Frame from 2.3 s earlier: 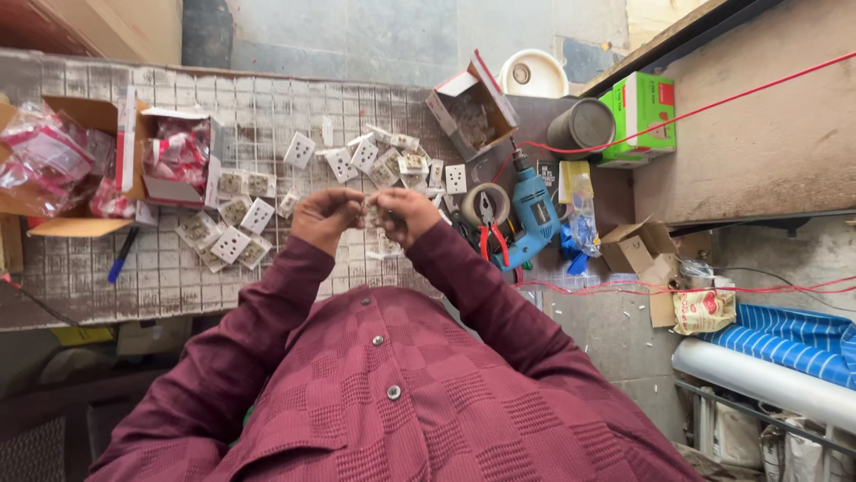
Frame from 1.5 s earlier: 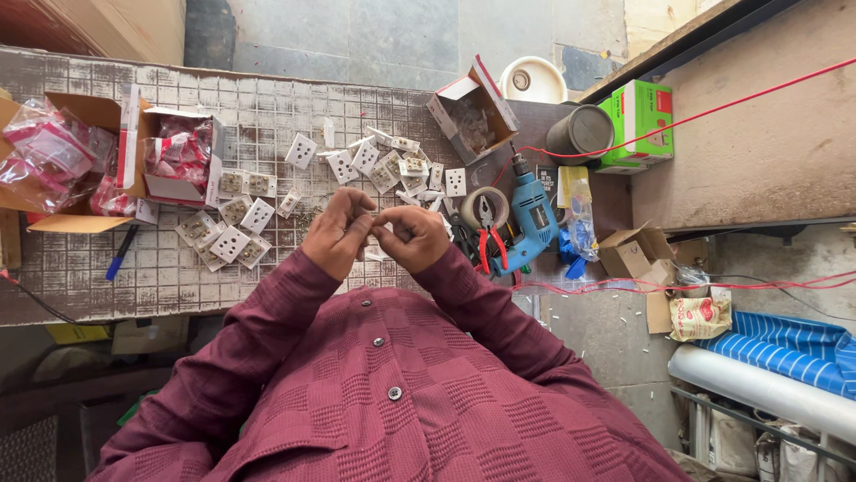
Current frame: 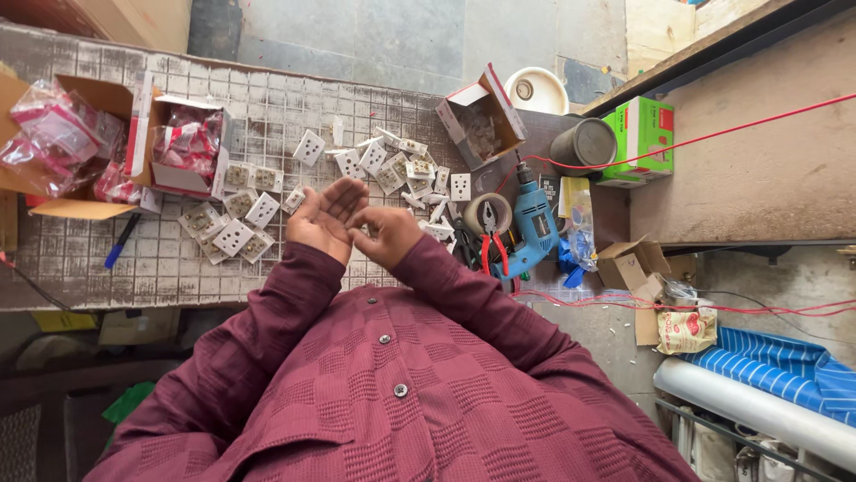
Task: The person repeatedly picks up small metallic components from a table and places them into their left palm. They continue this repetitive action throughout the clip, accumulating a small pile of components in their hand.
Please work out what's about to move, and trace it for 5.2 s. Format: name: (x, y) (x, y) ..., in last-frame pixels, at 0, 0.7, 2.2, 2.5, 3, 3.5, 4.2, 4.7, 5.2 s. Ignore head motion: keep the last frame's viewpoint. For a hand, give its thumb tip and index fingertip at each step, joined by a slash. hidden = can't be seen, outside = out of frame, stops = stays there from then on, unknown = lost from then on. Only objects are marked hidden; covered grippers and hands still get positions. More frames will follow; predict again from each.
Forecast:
left hand: (302, 184)/(347, 180) (363, 221)/(367, 207) (356, 201)/(363, 197) (361, 206)/(365, 196) (368, 205)/(370, 196) (297, 158)/(337, 195) (305, 170)/(354, 161) (301, 182)/(337, 179) (339, 194)/(342, 186)
right hand: (352, 231)/(352, 225) (388, 185)/(356, 202) (384, 210)/(374, 208) (384, 203)/(371, 202) (381, 203)/(376, 207) (370, 227)/(373, 223) (373, 211)/(375, 207) (351, 212)/(353, 209) (388, 191)/(357, 208)

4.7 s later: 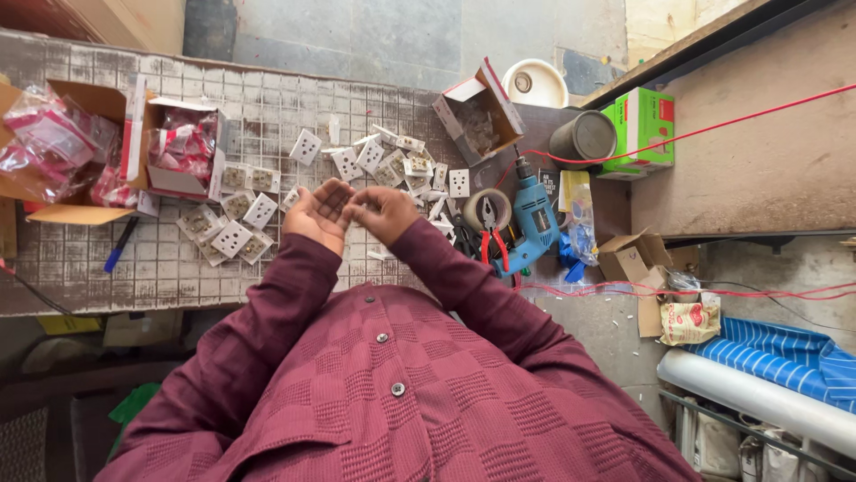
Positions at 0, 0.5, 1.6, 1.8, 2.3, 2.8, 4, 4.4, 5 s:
left hand: (299, 182)/(335, 177) (338, 193)/(340, 185) (361, 217)/(359, 210) (318, 182)/(346, 184) (300, 170)/(348, 158) (306, 176)/(348, 167) (369, 217)/(369, 209) (367, 212)/(365, 207) (325, 174)/(355, 202)
right hand: (350, 211)/(352, 208) (386, 189)/(356, 206) (373, 210)/(372, 219) (368, 218)/(369, 216) (367, 218)/(371, 212) (367, 209)/(372, 212) (392, 193)/(372, 200) (378, 211)/(376, 217) (368, 222)/(371, 217)

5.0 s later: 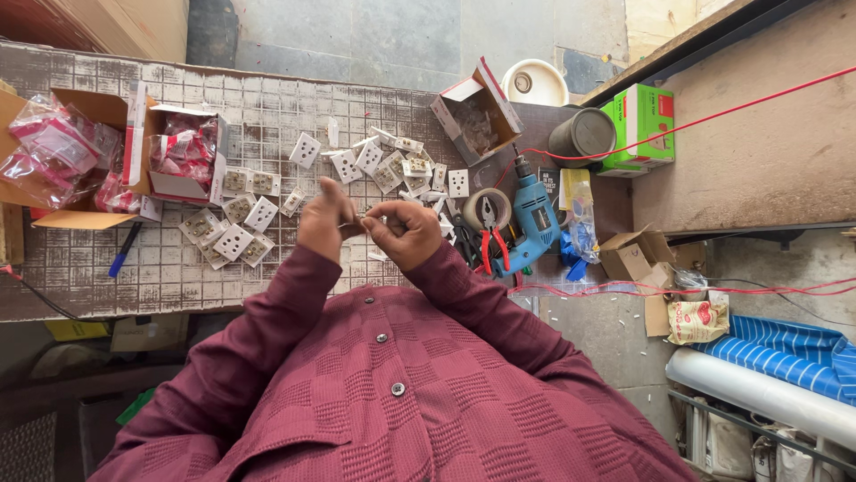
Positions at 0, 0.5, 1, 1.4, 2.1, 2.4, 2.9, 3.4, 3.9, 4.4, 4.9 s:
left hand: (325, 177)/(355, 204) (287, 170)/(355, 165) (301, 179)/(348, 178) (321, 197)/(333, 195) (375, 223)/(373, 213) (367, 212)/(371, 202) (364, 215)/(365, 198) (313, 178)/(356, 185) (293, 174)/(355, 164) (303, 184)/(349, 178) (311, 198)/(326, 199)
right hand: (368, 224)/(372, 218) (372, 210)/(372, 206) (359, 223)/(363, 218) (394, 186)/(368, 199) (399, 187)/(366, 198) (382, 200)/(376, 206) (374, 215)/(374, 217) (369, 240)/(368, 233) (377, 207)/(378, 205) (358, 227)/(360, 222) (391, 184)/(363, 199)

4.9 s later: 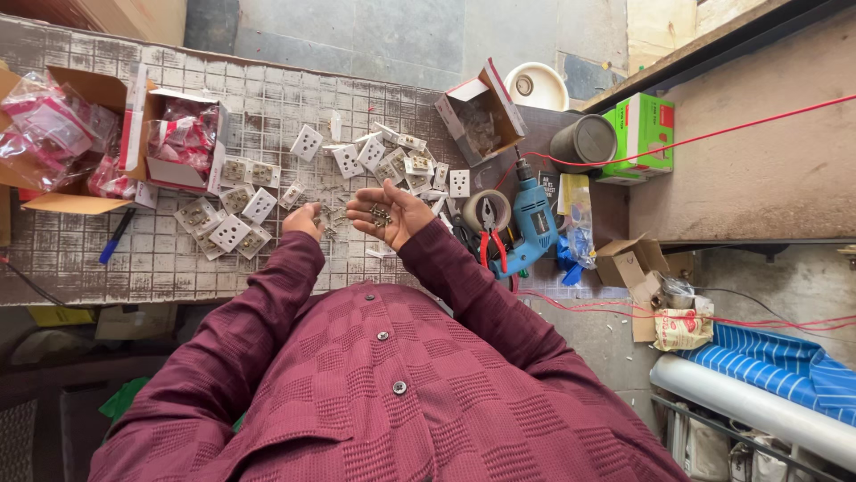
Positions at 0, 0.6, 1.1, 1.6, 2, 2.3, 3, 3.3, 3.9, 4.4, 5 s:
left hand: (309, 191)/(323, 192) (367, 217)/(374, 210) (362, 204)/(364, 201) (298, 167)/(356, 165) (302, 174)/(352, 172) (309, 182)/(351, 182) (351, 205)/(349, 193) (376, 222)/(371, 215) (366, 209)/(366, 202) (358, 186)/(365, 192) (311, 173)/(362, 169)
right hand: (391, 180)/(362, 194) (398, 176)/(365, 199) (377, 204)/(376, 206) (360, 231)/(362, 223) (360, 238)/(359, 229) (356, 231)/(360, 228) (400, 182)/(365, 194) (401, 179)/(364, 192) (371, 217)/(374, 201) (373, 228)/(375, 219) (366, 231)/(363, 226)

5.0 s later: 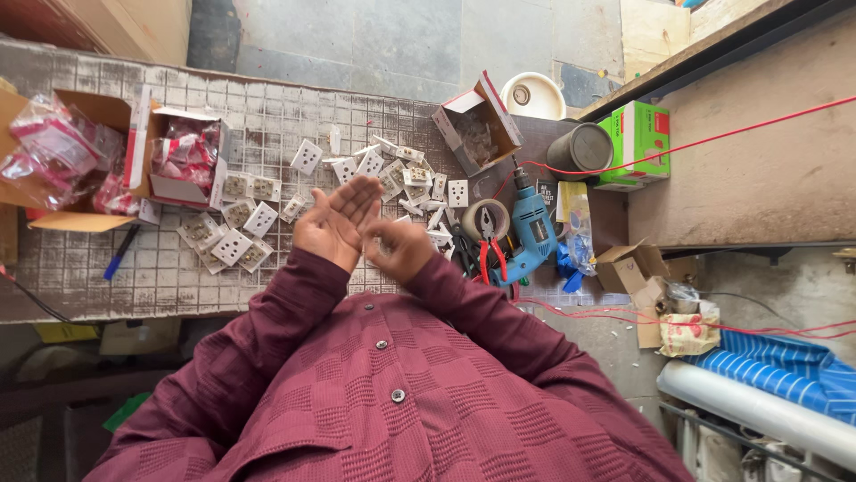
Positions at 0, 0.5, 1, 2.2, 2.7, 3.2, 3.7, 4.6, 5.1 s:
left hand: (311, 186)/(361, 181) (318, 185)/(366, 182) (327, 201)/(346, 205) (364, 229)/(354, 206) (354, 207)/(359, 209) (325, 188)/(363, 179) (326, 192)/(362, 183) (333, 212)/(343, 204) (332, 207)/(339, 199)
right hand: (366, 242)/(363, 237) (365, 245)/(366, 241) (394, 194)/(373, 206) (371, 237)/(372, 230) (375, 242)/(378, 239) (385, 215)/(387, 213) (366, 232)/(368, 227) (355, 228)/(360, 222) (389, 197)/(366, 211)

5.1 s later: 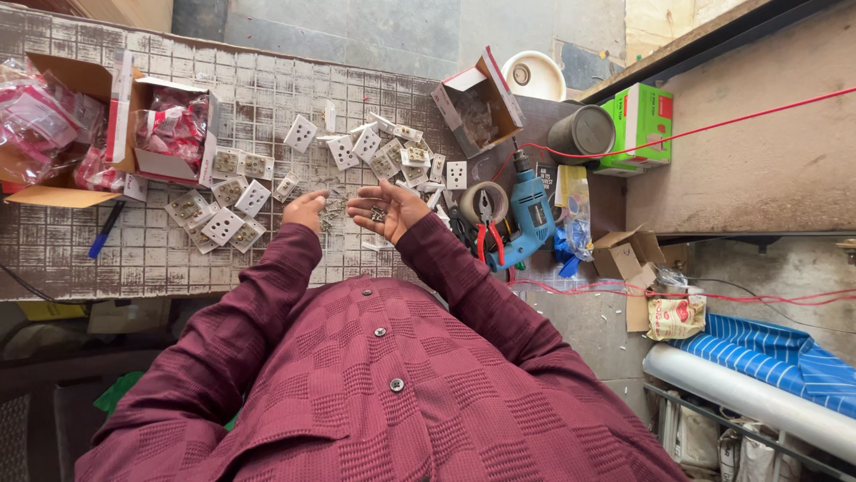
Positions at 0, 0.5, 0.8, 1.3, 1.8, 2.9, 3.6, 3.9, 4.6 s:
left hand: (326, 187)/(333, 179) (365, 213)/(369, 205) (362, 212)/(363, 205) (354, 201)/(356, 197) (355, 196)/(351, 196) (294, 170)/(344, 167) (359, 207)/(359, 194) (362, 209)/(362, 202) (360, 204)/(358, 192)
right hand: (385, 177)/(361, 192) (391, 173)/(358, 184) (388, 181)/(361, 181) (375, 192)/(361, 198) (366, 203)/(366, 205) (356, 204)/(358, 204) (390, 170)/(362, 174) (388, 179)/(363, 182) (373, 186)/(360, 194)

